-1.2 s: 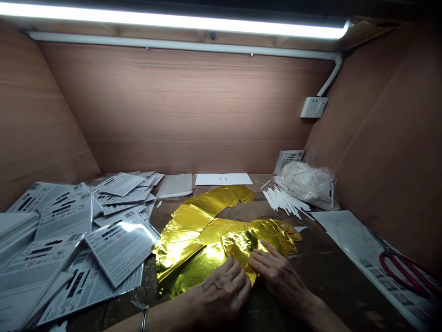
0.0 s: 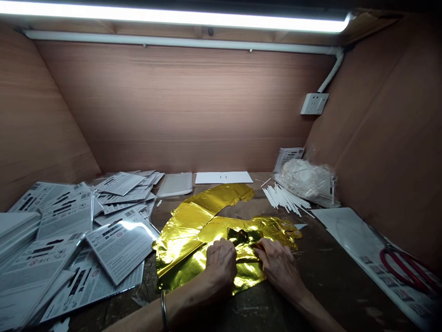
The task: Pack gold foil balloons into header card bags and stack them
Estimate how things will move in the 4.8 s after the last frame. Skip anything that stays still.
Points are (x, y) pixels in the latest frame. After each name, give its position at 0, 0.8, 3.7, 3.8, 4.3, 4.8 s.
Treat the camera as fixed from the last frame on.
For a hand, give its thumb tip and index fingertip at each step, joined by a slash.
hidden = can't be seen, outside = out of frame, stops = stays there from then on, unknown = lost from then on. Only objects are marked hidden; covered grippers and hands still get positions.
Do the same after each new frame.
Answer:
gold foil balloon: (245, 250) (254, 254) (276, 204) (256, 229) (248, 252) hidden
white printed header card: hidden hidden (232, 209) (221, 225) (218, 225) (239, 224)
left hand: (228, 261)/(231, 254) (240, 252)/(233, 261) (201, 203)/(210, 198) (190, 220)/(202, 217) (204, 211)/(209, 209) (233, 241)/(234, 220)
right hand: (258, 249)/(259, 253) (273, 257)/(272, 263) (273, 203)/(270, 206) (257, 223)/(258, 226) (250, 244)/(253, 245) unknown

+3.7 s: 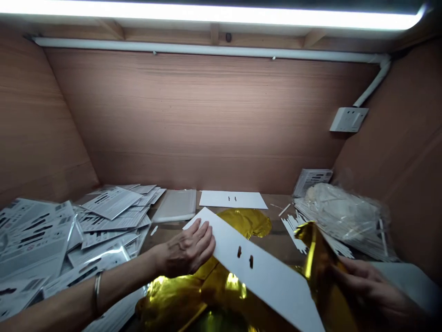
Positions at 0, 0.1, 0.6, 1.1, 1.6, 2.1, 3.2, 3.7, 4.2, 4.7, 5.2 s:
gold foil balloon: (325, 277) (290, 315) outside hidden hidden hidden hidden hidden hidden hidden hidden
white printed header card: (249, 263) (232, 291) (227, 288) (260, 296) (275, 331) (261, 326) hidden (254, 253) (281, 269) (289, 321) outside
clear plastic bag: (175, 204) (175, 204) (175, 204) (175, 204) (175, 204) (175, 204) (175, 204) (180, 203) (234, 251) (239, 306) (225, 265)
left hand: (204, 248)/(217, 240) (188, 277)/(205, 271) (208, 275)/(215, 261) (251, 329)/(252, 284) outside/(273, 314) (255, 310)/(247, 283) (215, 233)/(215, 229) (180, 204)/(177, 201) (228, 261)/(242, 243) outside (228, 283)/(220, 291)
right hand: (319, 275)/(313, 277) (292, 303)/(292, 308) (273, 322)/(278, 326) unknown

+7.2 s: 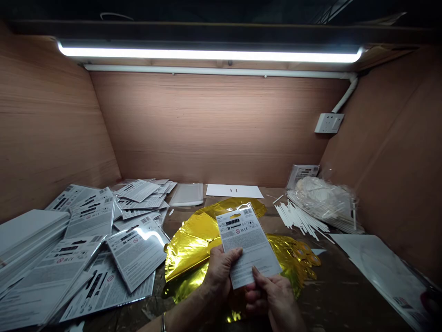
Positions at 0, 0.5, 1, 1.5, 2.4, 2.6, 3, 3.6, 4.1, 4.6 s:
white printed header card: (247, 245) (236, 244) (239, 243) (243, 246) (241, 231) (241, 228) (245, 234) (241, 241) (243, 244) (242, 247)
clear plastic bag: (245, 240) (236, 244) (240, 243) (246, 246) (243, 230) (243, 228) (247, 234) (242, 240) (246, 247) (245, 250)
white straw: hidden hidden hidden hidden (318, 227) (294, 228) (278, 246) hidden hidden hidden
left hand: (243, 247)/(244, 242) (236, 235)/(239, 239) (240, 282)/(245, 265) (247, 272)/(245, 291) (242, 243)/(242, 246) (244, 237)/(243, 241) (255, 253)/(251, 251) (242, 272)/(249, 264) (246, 277)/(250, 265) (247, 281)/(248, 272)
right hand: (249, 264)/(248, 285) (245, 269)/(235, 260) (239, 267)/(238, 271) (270, 235)/(269, 231) (329, 234)/(326, 236) (321, 237)/(312, 241) (296, 253)/(287, 260) (389, 300)/(376, 295) (281, 264)/(276, 271) (277, 280)/(271, 277)

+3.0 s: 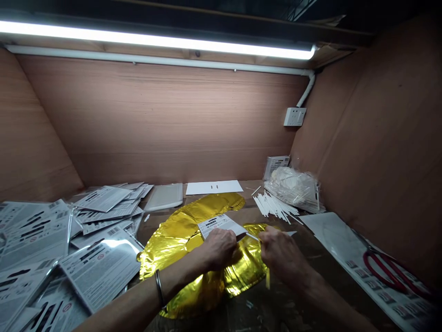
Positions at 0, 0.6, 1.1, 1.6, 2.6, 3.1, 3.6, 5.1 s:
white printed header card: (222, 230) (219, 237) (221, 240) (221, 243) (221, 249) (221, 252) (222, 249) (214, 227)
clear plastic bag: (222, 230) (219, 237) (223, 242) (222, 246) (221, 250) (221, 252) (222, 249) (214, 227)
left hand: (232, 247)/(229, 245) (221, 268)/(227, 258) (224, 272)/(229, 259) (226, 275)/(228, 266) unknown
right hand: (268, 240)/(261, 247) (341, 266)/(331, 264) (257, 253)/(253, 260) (253, 268)/(248, 267) (255, 293)/(257, 310) outside outside/(287, 323) unknown

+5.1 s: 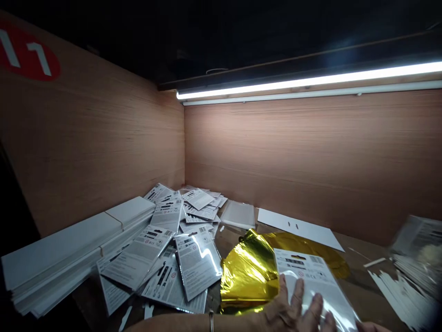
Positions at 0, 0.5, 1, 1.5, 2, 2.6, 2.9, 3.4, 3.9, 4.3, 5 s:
white printed header card: (314, 290) (198, 201) (201, 197) stops
clear plastic bag: (314, 290) (198, 201) (201, 197) stops
gold foil balloon: (252, 263) (252, 263) (265, 252) (267, 251) (283, 257) outside outside (311, 331) outside outside outside
left hand: outside/(328, 311) (211, 199)/(211, 195) (282, 305)/(281, 270) (281, 291)/(286, 264) (258, 240)/(259, 233) (278, 330)/(273, 330) outside (260, 282)/(251, 274) (255, 292)/(248, 277) (269, 270)/(260, 259) unknown

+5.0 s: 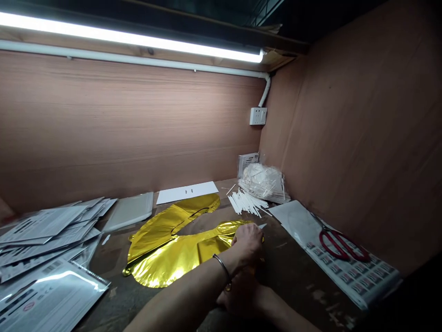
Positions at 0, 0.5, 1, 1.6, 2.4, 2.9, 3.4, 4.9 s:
gold foil balloon: (238, 258) (235, 262) (224, 256) (221, 253) (217, 279) (220, 265) (213, 271) (194, 275)
right hand: (211, 300)/(206, 282) (253, 293)/(248, 295) (240, 222)/(237, 227) (242, 235)/(247, 236) (195, 271)/(189, 250) (213, 229)/(205, 221) (222, 309)/(211, 267) (217, 300)/(203, 291)

